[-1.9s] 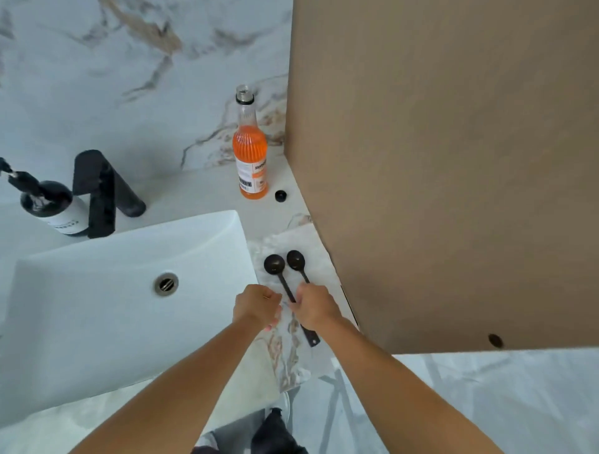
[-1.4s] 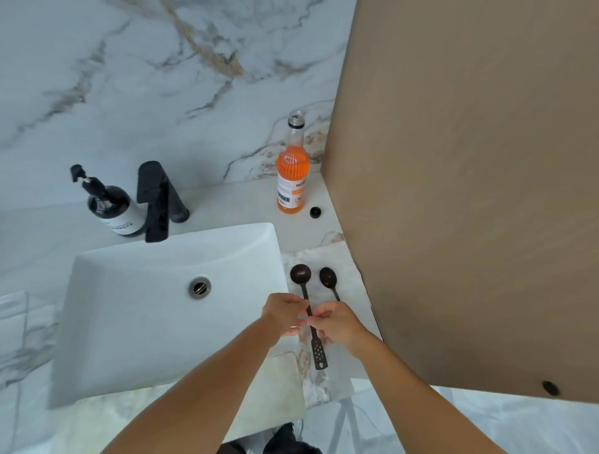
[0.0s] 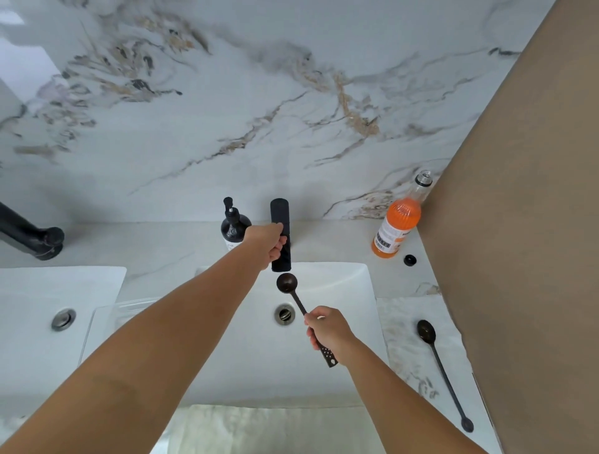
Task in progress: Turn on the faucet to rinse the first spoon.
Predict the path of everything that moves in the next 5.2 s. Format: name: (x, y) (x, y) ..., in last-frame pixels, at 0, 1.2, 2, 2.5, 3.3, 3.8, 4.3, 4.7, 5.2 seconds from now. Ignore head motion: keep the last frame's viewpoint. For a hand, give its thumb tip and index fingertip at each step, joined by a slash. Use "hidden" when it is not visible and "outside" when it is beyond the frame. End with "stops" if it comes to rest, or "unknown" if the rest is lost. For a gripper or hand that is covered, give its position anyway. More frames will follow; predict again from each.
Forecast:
dark round spoon with perforated handle: (306, 318) (306, 315) (313, 292) (312, 288) (298, 314) (314, 292) (322, 292) (307, 314) (310, 320)
left hand: (280, 230)/(282, 234) (290, 282)/(294, 283) (292, 278)/(296, 278) (286, 274)/(294, 277) (289, 276)/(294, 274) (290, 269)/(293, 263) (290, 275)/(294, 268) (258, 243)/(264, 244) (277, 225)/(278, 236)
right hand: (309, 319)/(307, 325) (308, 315)/(306, 322) (321, 293)/(324, 301) (317, 289)/(317, 289) (298, 314)/(287, 314) (315, 291)/(305, 299) (324, 290)/(319, 301) (309, 312)/(299, 320) (311, 319)/(301, 326)

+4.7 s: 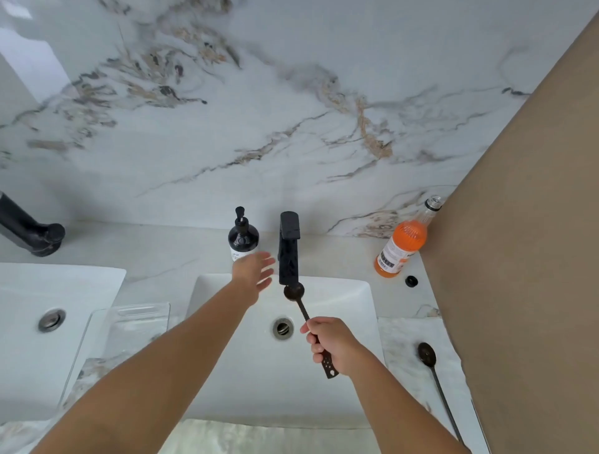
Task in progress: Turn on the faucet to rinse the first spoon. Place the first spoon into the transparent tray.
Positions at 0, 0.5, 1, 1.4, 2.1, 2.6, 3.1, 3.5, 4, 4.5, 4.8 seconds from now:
dark round spoon with perforated handle: (312, 330) (315, 337) (314, 345) (318, 318) (307, 311) (208, 314) (110, 385) (112, 387) (110, 387) (123, 366) (123, 366)
left hand: (266, 255)/(272, 256) (288, 238)/(288, 249) (301, 297)/(322, 315) (329, 321)/(333, 312) (318, 307)/(314, 303) (219, 305)/(214, 289) (116, 358)/(119, 352) (105, 373)/(122, 365) (116, 373)/(108, 374) (201, 344)/(207, 338) (311, 369)/(314, 362)
right hand: (314, 328)/(303, 335) (315, 335)/(306, 342) (315, 351)/(306, 363) (318, 324)/(308, 331) (300, 320)/(311, 340) (206, 320)/(201, 342) (99, 383)/(102, 394) (127, 385)/(111, 391) (128, 383)/(118, 386) (221, 362)/(206, 366) (376, 386)/(369, 374)

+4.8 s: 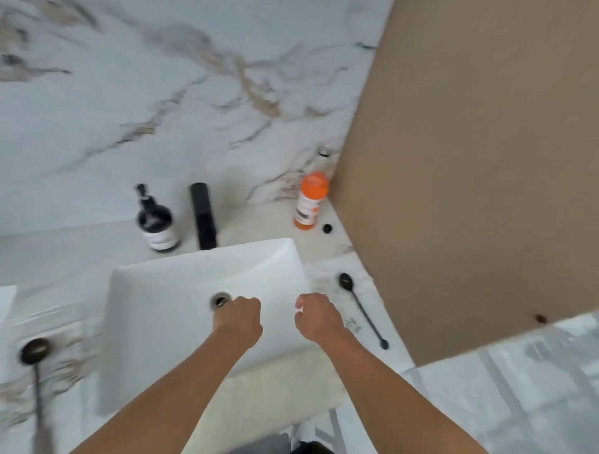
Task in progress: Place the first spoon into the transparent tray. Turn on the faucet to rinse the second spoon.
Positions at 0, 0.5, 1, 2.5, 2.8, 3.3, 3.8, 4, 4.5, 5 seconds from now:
dark slim oval spoon: (363, 311) (363, 311) (357, 310) (244, 294) (242, 292) (234, 292) (234, 292) (236, 291) (237, 289) (246, 271)
left hand: (244, 318)/(248, 312) (359, 306)/(359, 315) (360, 312)/(357, 311) (205, 208)/(209, 213) (201, 197)/(211, 204) (183, 252)/(187, 252) (213, 262)/(218, 262) (214, 266)/(221, 262) (213, 257)/(221, 267) (210, 268)/(215, 265)
right hand: (302, 312)/(296, 306) (373, 320)/(372, 320) (367, 323)/(364, 323) (260, 307)/(247, 311) (258, 305)/(245, 310) (249, 305)/(237, 310) (248, 300)/(236, 306) (250, 300)/(237, 305) (251, 297)/(239, 303) (271, 275)/(260, 274)

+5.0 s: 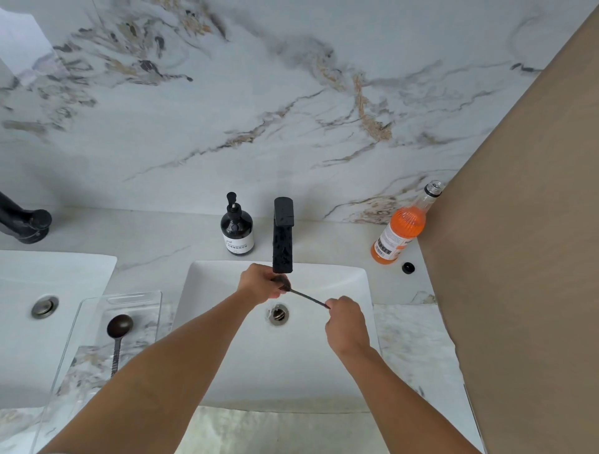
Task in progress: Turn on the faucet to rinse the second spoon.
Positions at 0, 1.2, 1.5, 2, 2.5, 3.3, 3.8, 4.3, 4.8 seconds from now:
dark slim oval spoon: (314, 301) (303, 320) (301, 320) (292, 328) (295, 327) (291, 348) (298, 309) (283, 317) (257, 336)
left hand: (279, 288)/(285, 285) (280, 286)/(289, 288) (284, 275)/(289, 287) (272, 286)/(281, 303) (252, 251)/(265, 259) (263, 292)/(277, 314) (301, 309)/(308, 295) (283, 320)/(282, 316) (253, 340)/(256, 339)
right hand: (342, 316)/(329, 309) (311, 336)/(297, 335) (308, 333)/(294, 333) (301, 341)/(288, 344) (302, 344)/(288, 345) (298, 366)/(286, 371) (304, 319)/(293, 328) (281, 324)/(276, 330) (256, 344)/(249, 353)

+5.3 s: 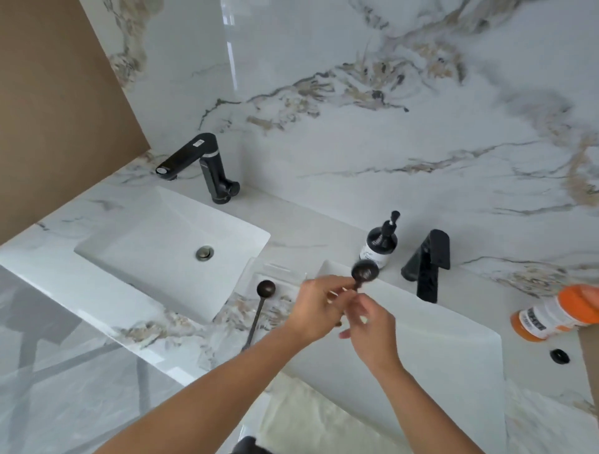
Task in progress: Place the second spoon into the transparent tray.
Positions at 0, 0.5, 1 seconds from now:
dark slim oval spoon: (352, 295) (272, 324) (274, 329)
left hand: (349, 292)/(356, 291) (271, 312)/(266, 314) (269, 314)/(275, 318)
right hand: (349, 305)/(340, 304) (270, 340)/(270, 335) (272, 328)/(275, 325)

